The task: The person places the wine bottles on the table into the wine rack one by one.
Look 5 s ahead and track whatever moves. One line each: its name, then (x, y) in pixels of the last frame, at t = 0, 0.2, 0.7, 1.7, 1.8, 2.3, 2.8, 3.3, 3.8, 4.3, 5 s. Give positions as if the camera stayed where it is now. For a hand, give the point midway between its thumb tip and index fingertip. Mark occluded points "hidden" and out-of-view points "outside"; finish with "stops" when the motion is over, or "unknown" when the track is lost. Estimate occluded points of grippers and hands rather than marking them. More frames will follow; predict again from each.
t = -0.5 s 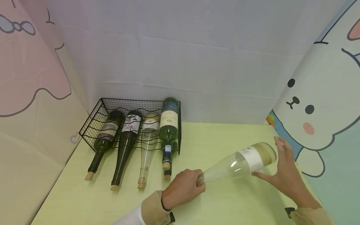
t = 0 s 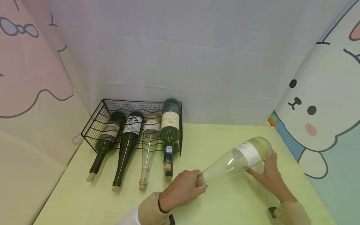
clear glass wine bottle with white and gold label: (238, 160) (236, 156) (228, 145) (175, 106) (170, 106) (152, 114) (150, 123) (147, 127) stops
left hand: (202, 186) (204, 186) (199, 179) (164, 146) (160, 145) (146, 152) (145, 157) (144, 160) (144, 157) (146, 155) (143, 153)
right hand: (254, 157) (243, 154) (220, 146) (183, 129) stops

